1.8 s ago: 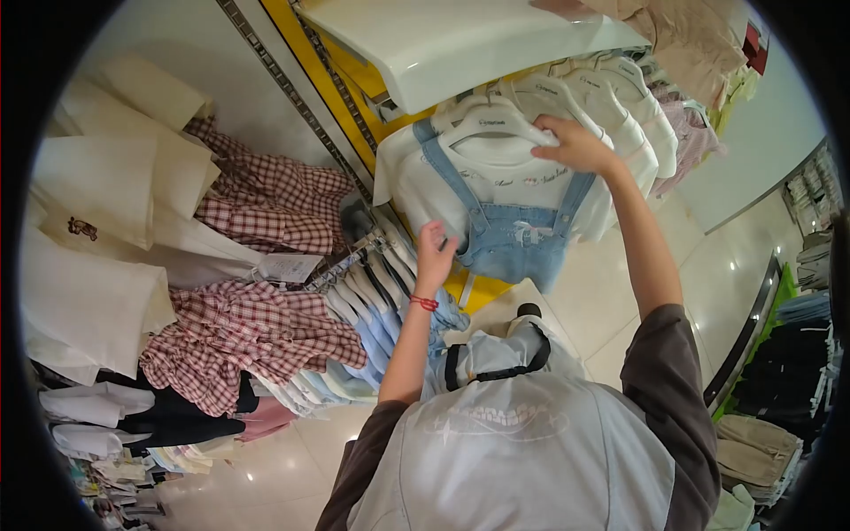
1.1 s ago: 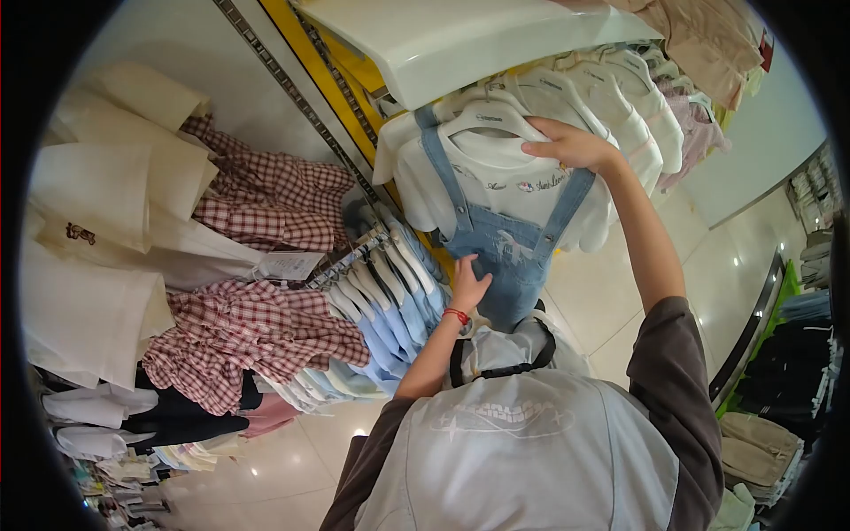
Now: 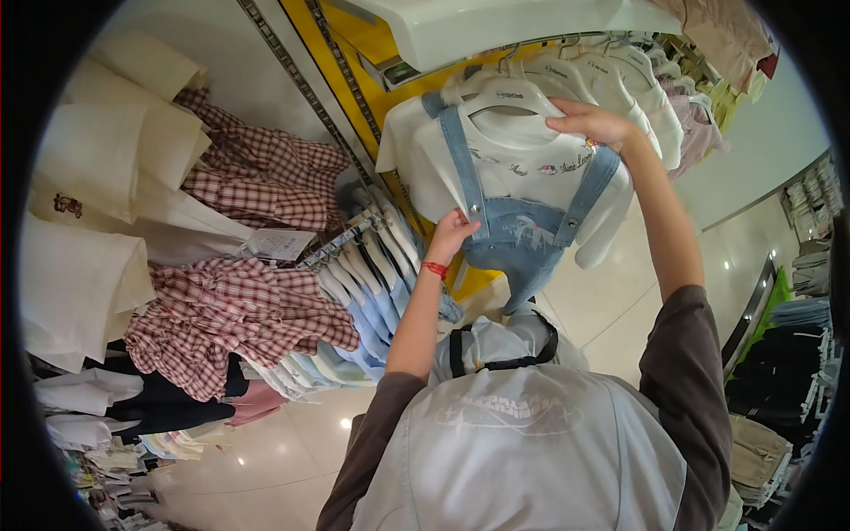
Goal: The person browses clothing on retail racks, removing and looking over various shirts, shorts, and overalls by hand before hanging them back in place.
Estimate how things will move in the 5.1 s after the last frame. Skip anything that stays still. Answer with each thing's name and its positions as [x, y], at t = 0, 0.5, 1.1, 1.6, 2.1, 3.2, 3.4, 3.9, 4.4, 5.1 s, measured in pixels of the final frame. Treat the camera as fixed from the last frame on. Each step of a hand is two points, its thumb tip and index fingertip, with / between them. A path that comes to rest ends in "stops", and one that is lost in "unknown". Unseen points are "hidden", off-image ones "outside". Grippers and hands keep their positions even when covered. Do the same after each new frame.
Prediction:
white shirt with denim overalls on hanger: [515, 196] [520, 216] [526, 189] [530, 186] [445, 244] [464, 198] [493, 184] [508, 188] [489, 222] [479, 269]
left hand: [477, 224]/[475, 215] [471, 268]/[473, 256] [481, 234]/[470, 213] [528, 231]/[502, 187] [434, 289]/[422, 240] [472, 296]/[459, 287] [443, 273]/[436, 271] [425, 256]/[414, 252] [424, 214]/[402, 204] [460, 374]/[447, 329]
right hand: [548, 122]/[537, 104] [556, 123]/[546, 109] [556, 122]/[545, 102] [537, 151]/[535, 136] [465, 188]/[466, 151] [527, 121]/[549, 97] [576, 101]/[597, 84] [590, 116]/[610, 104] [536, 162]/[546, 135] [529, 237]/[539, 181]

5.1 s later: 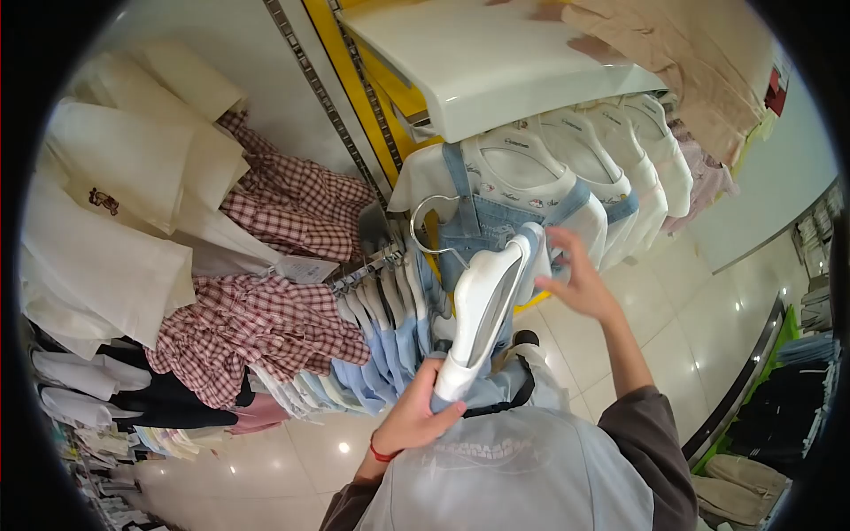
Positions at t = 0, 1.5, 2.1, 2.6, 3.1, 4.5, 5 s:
white shirt with denim overalls on hanger: [489, 312] [498, 243] [498, 237] [497, 241] [484, 233] [478, 221] [493, 226]
white shirt with denim overalls on hanger: [498, 196] [498, 196] [498, 196] [555, 161] [597, 198] [631, 225] [646, 229]
left hand: [464, 405]/[455, 364] [450, 219]/[433, 193] [439, 186]/[434, 161] [456, 184]/[440, 168] [422, 172]/[398, 168] [418, 172]/[392, 164] [448, 174]/[416, 174]
right hand: [537, 284]/[550, 233] [488, 182]/[488, 159] [569, 216]/[578, 198] [546, 164]/[558, 137] [599, 159]/[613, 145] [597, 144]/[608, 126] [604, 138]/[610, 120]

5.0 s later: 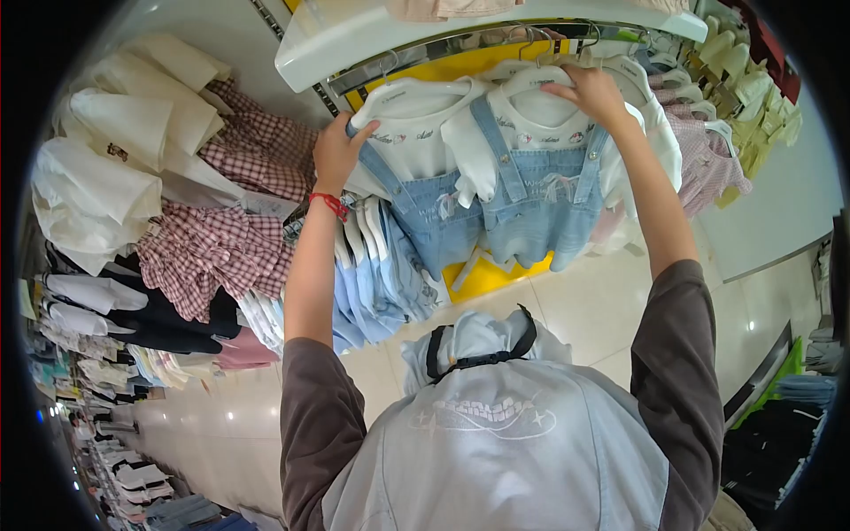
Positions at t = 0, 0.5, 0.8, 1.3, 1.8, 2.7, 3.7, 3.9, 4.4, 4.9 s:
white shirt with denim overalls on hanger: [425, 173] [425, 186] [426, 187] [429, 188] [451, 188] [439, 171] [424, 218] [438, 209] [417, 199] [417, 204]
white shirt with denim overalls on hanger: [538, 162] [544, 171] [547, 173] [581, 179] [601, 191] [553, 220] [650, 303] [641, 303] [551, 191] [502, 178]
left hand: [378, 123]/[357, 124] [376, 137]/[354, 139] [377, 138]/[354, 143] [369, 143]/[347, 145] [388, 139]/[367, 137] [412, 142]/[387, 139] [420, 105]/[425, 95] [422, 97]/[428, 88] [425, 102]/[429, 94] [424, 109]/[421, 94]
right hand: [545, 87]/[560, 71] [550, 91]/[565, 81] [553, 95]/[570, 89] [597, 96]/[611, 89] [626, 118]/[636, 110] [577, 131]/[578, 119] [672, 294]/[669, 269] [671, 252]/[650, 239] [564, 96]/[541, 95] [486, 63]/[487, 65]

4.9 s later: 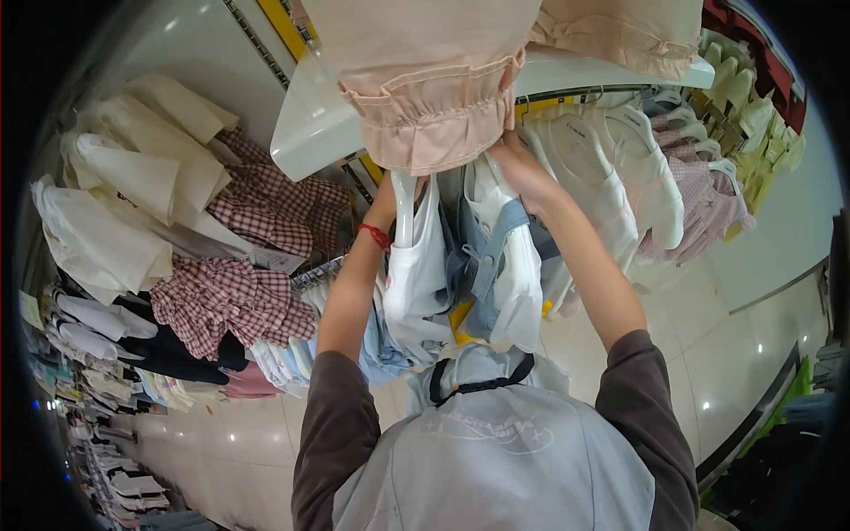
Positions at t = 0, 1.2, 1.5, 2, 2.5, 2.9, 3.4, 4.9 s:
white shirt with denim overalls on hanger: [418, 265] [431, 273] [428, 284] [449, 280] [454, 279] [454, 283] [455, 291] [447, 253]
left hand: [426, 170]/[424, 154] [420, 193]/[416, 177] [416, 197]/[411, 182] [420, 286]/[414, 264] [474, 322]/[472, 309] [478, 352]/[468, 334] [451, 397]/[437, 377] [473, 336]/[474, 316]
right hand: [484, 133]/[486, 130] [457, 303]/[455, 306] [455, 335]/[454, 336] [476, 366]/[465, 364] [485, 396]/[473, 389] [518, 351]/[502, 347] [525, 371]/[492, 361] [457, 327]/[473, 284]

